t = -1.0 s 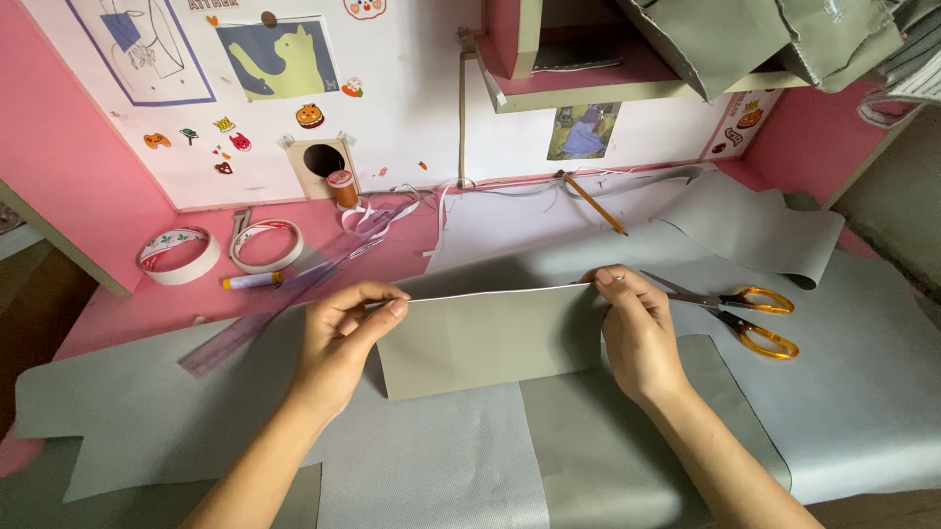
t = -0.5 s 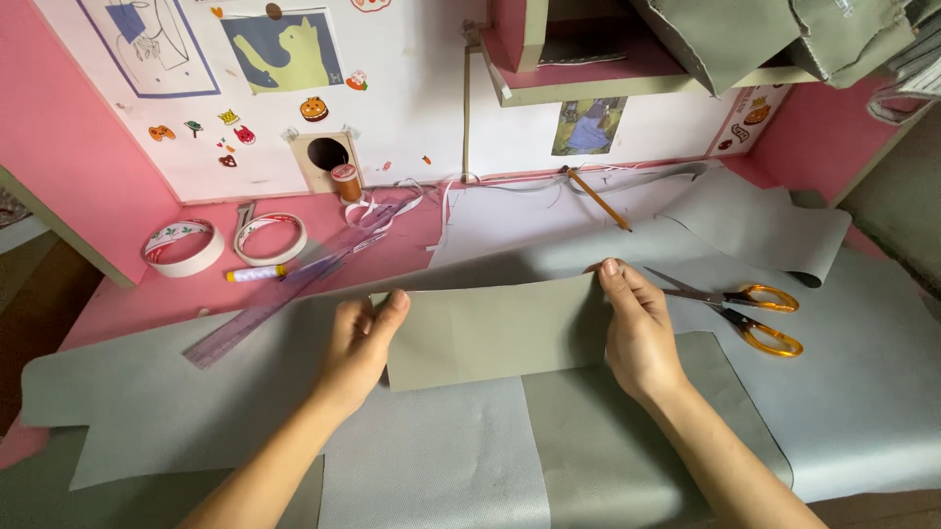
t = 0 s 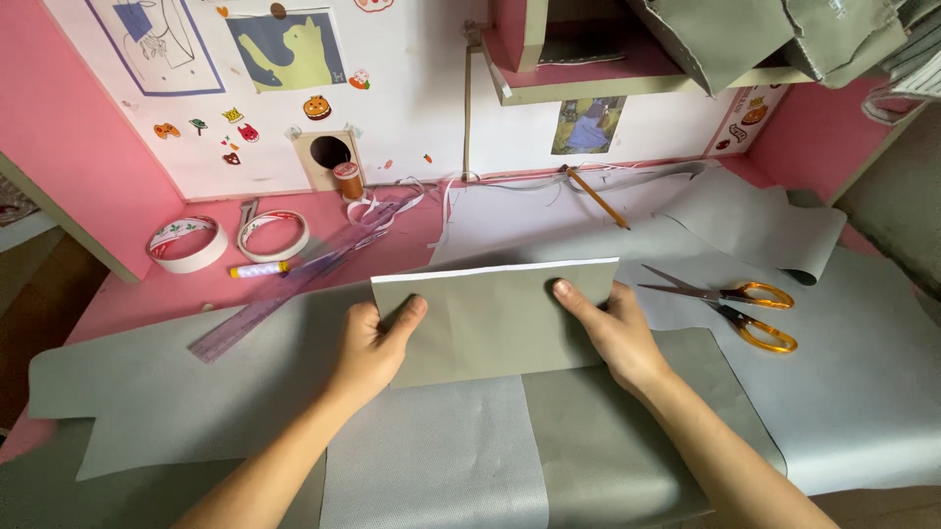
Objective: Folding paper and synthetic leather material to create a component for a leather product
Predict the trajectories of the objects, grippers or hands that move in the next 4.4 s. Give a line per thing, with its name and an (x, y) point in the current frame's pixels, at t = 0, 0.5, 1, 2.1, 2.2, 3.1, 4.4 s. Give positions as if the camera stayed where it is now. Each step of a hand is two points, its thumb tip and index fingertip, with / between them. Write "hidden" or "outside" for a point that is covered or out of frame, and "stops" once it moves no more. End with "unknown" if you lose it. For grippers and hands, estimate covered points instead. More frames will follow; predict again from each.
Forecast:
olive synthetic leather piece lined with white paper: (496, 323) (491, 330) (453, 284) (508, 342) (507, 341) (516, 323) (516, 306)
translucent purple ruler: (282, 292) (282, 292) (282, 292) (282, 292) (282, 292) (276, 284) (404, 307)
left hand: (421, 306)/(395, 351) (420, 299)/(396, 348) (370, 275)/(365, 326) (427, 414)/(476, 377) (391, 437)/(457, 370) (315, 280)/(297, 248) (360, 332)/(387, 308)
right hand: (542, 279)/(548, 292) (540, 275)/(550, 308) (547, 302)/(561, 324) (613, 269)/(608, 270) (582, 280)/(580, 271) (478, 431)/(458, 356) (606, 220)/(613, 218)

